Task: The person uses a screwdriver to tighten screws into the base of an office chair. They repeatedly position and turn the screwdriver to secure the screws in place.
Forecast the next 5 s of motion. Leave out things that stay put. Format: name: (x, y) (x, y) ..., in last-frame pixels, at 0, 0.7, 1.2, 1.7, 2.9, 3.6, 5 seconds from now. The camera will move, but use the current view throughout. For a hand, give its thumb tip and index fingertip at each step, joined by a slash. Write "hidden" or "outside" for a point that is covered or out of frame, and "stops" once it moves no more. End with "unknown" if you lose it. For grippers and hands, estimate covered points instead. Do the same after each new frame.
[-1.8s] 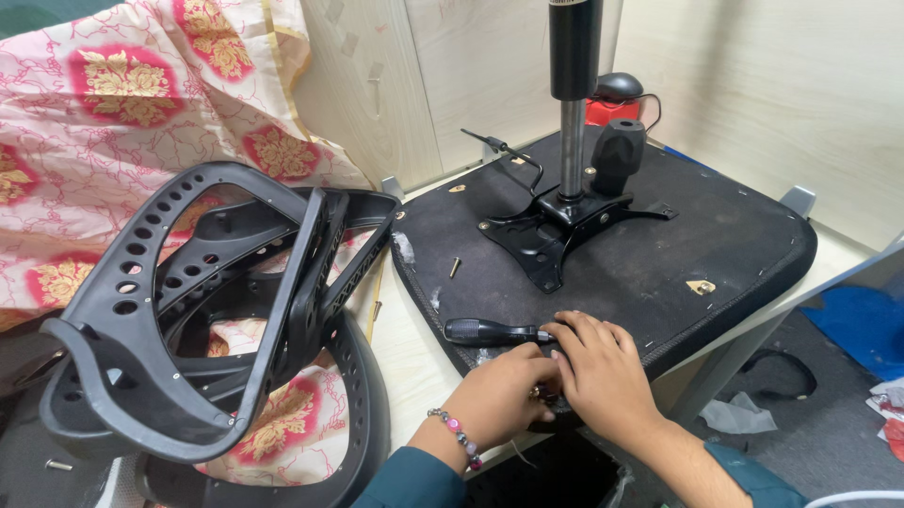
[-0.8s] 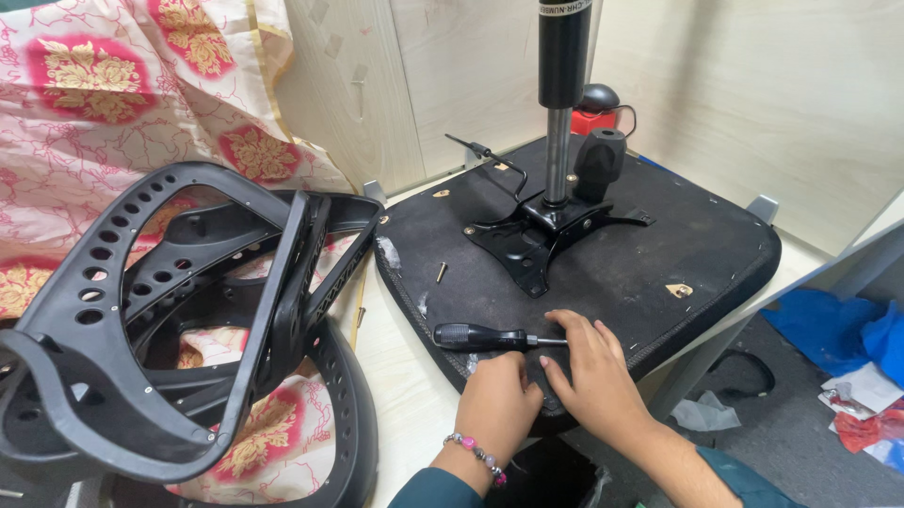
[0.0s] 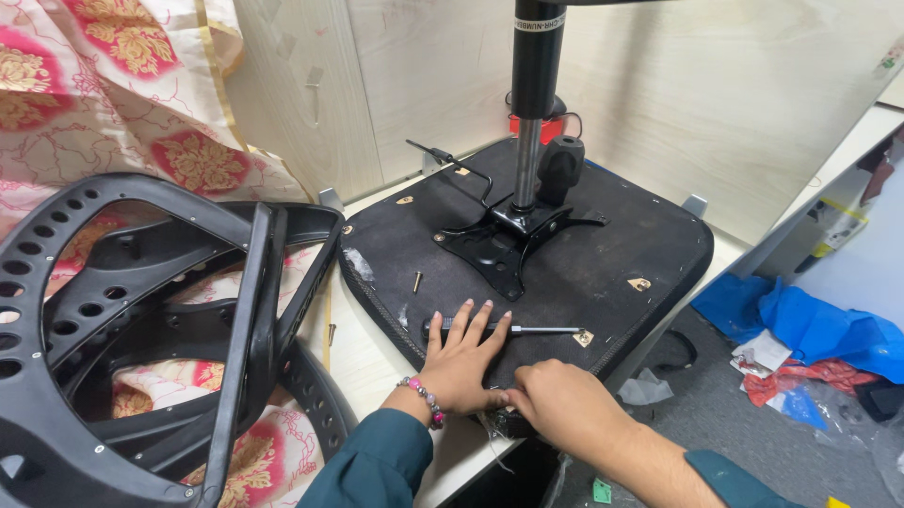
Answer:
black-handled screwdriver: (503, 329) (503, 329) (503, 329) (503, 329) (503, 329) (548, 307) (610, 253)
left hand: (510, 405)/(506, 317) (514, 412)/(508, 307) (511, 410)/(507, 308) (516, 412)/(506, 308) (485, 350)/(507, 322) (525, 306)/(546, 294) (636, 263)/(613, 218)
right hand: (506, 396)/(530, 401) (510, 402)/(528, 397) (494, 415)/(513, 386) (505, 398)/(501, 387) (530, 318)/(535, 304) (581, 337)/(579, 309) (615, 290)/(601, 269)

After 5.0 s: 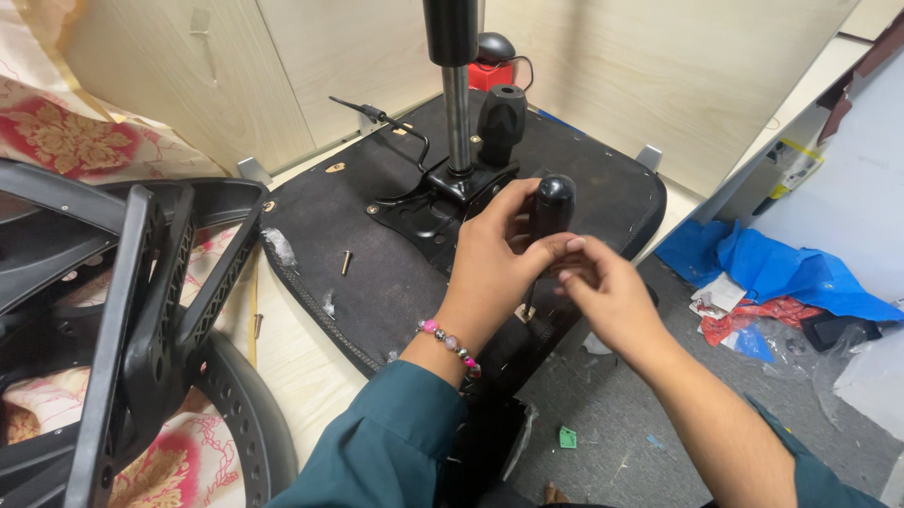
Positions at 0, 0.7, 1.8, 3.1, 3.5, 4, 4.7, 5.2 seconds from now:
black-handled screwdriver: (545, 233) (555, 218) (577, 207) (553, 233) (549, 231) (560, 239) (570, 235) (562, 230)
left hand: (576, 242)/(551, 188) (564, 226)/(529, 218) (565, 248)/(555, 232) (545, 279)/(549, 252) (551, 276)/(542, 252) (545, 279)/(540, 259) (559, 264)/(551, 239) (552, 269)/(539, 236)
right hand: (559, 267)/(546, 244) (532, 217)/(572, 198) (569, 197)/(577, 170) (568, 214)/(553, 169) (559, 210)/(538, 176) (559, 208)/(543, 174) (572, 199)/(557, 180) (558, 193)/(545, 162)

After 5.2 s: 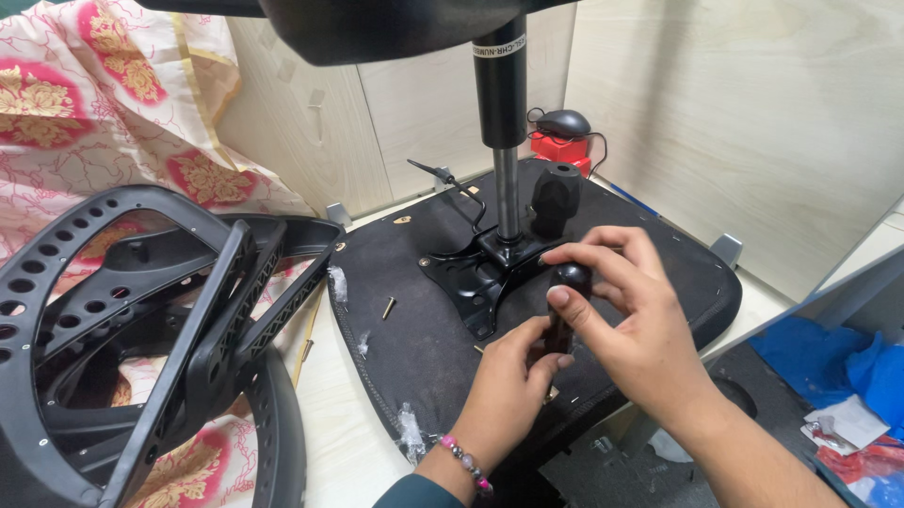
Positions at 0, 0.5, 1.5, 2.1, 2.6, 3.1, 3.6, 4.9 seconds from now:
left hand: (564, 358)/(558, 322) (570, 361)/(565, 340) (583, 374)/(579, 342) (574, 360)/(563, 329) (570, 356)/(569, 331) (561, 361)/(557, 337) (563, 376)/(568, 349) (590, 360)/(569, 324)
right hand: (554, 290)/(546, 259) (589, 274)/(559, 261) (591, 315)/(568, 269) (587, 294)/(561, 265) (570, 281)/(553, 255) (575, 271)/(542, 264) (569, 277)/(530, 292) (592, 284)/(564, 264)

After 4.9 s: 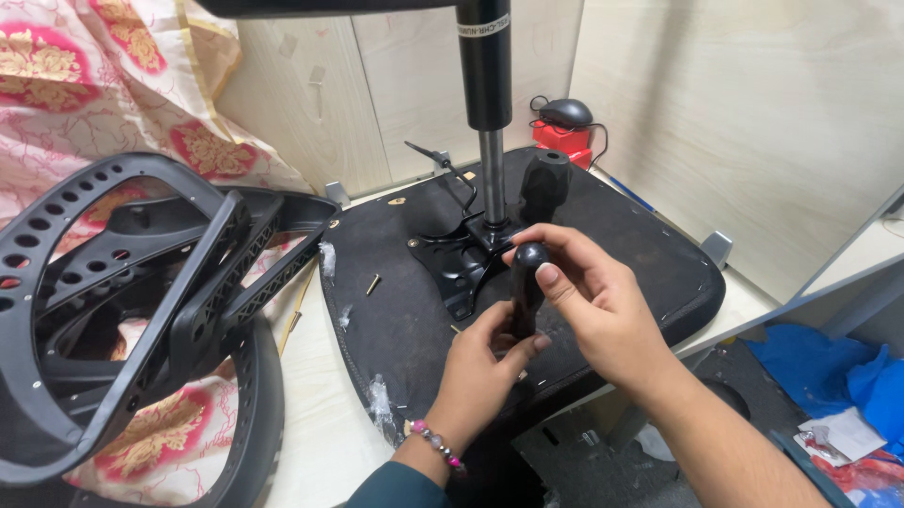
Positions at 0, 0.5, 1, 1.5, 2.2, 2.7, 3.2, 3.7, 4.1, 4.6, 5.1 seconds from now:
black-handled screwdriver: (524, 305) (532, 302) (518, 311) (523, 315) (530, 312) (522, 308) (498, 301) (504, 308) (512, 308) (526, 303) (537, 310)
left hand: (547, 341)/(532, 306) (536, 346)/(537, 319) (516, 380)/(515, 364) (520, 383)/(518, 365) (519, 385)/(516, 367) (519, 379)/(520, 367) (514, 380)/(521, 374) (520, 380)/(512, 371) (522, 377)/(507, 370) (524, 376)/(508, 367) (530, 378)/(512, 368)
right hand: (539, 263)/(519, 243) (527, 286)/(526, 228) (521, 294)/(520, 257) (519, 300)/(538, 265) (546, 278)/(531, 266) (525, 287)/(522, 265) (500, 273)/(494, 242) (505, 276)/(510, 239) (508, 272)/(505, 240) (521, 279)/(512, 239) (536, 283)/(518, 251)

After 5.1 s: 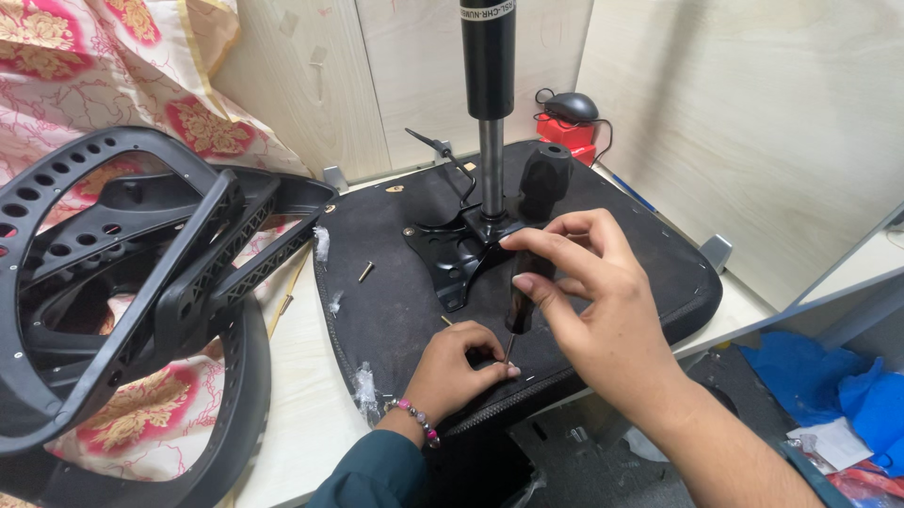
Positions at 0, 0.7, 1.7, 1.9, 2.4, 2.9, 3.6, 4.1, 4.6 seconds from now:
black-handled screwdriver: (521, 303) (518, 299) (473, 301) (470, 305) (478, 306) (437, 307) (456, 300) (450, 308) (465, 310)
brass screw: (506, 367) (504, 360) (482, 364) (480, 366) (477, 371) (469, 370) (468, 368) (472, 367) (477, 371)
right hand: (522, 277)/(505, 244) (519, 273)/(510, 242) (498, 256)/(483, 232) (481, 267)/(480, 238) (504, 274)/(480, 265) (427, 275)/(446, 245) (473, 258)/(472, 230) (452, 266)/(450, 242) (461, 274)/(468, 250)

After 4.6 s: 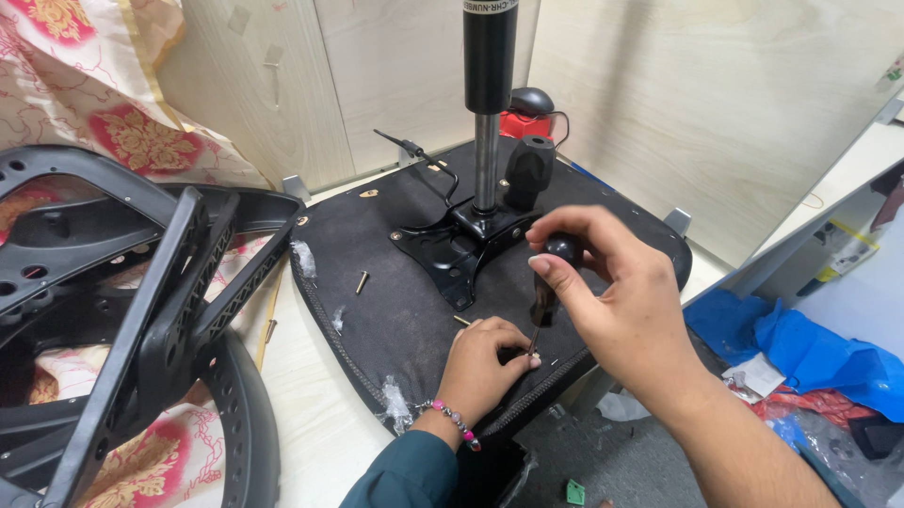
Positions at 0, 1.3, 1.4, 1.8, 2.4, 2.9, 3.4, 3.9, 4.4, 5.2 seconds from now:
black-handled screwdriver: (545, 295) (553, 310) (554, 308) (548, 296) (547, 284) (534, 280) (548, 287) (542, 295) (535, 285) (527, 277)
right hand: (537, 260)/(539, 235) (549, 282)/(555, 239) (563, 275)/(563, 234) (563, 248)/(546, 233) (537, 235)/(542, 231) (548, 221)/(522, 222) (555, 233)/(565, 214) (578, 246)/(555, 217) (567, 226)/(519, 222) (527, 235)/(530, 210)

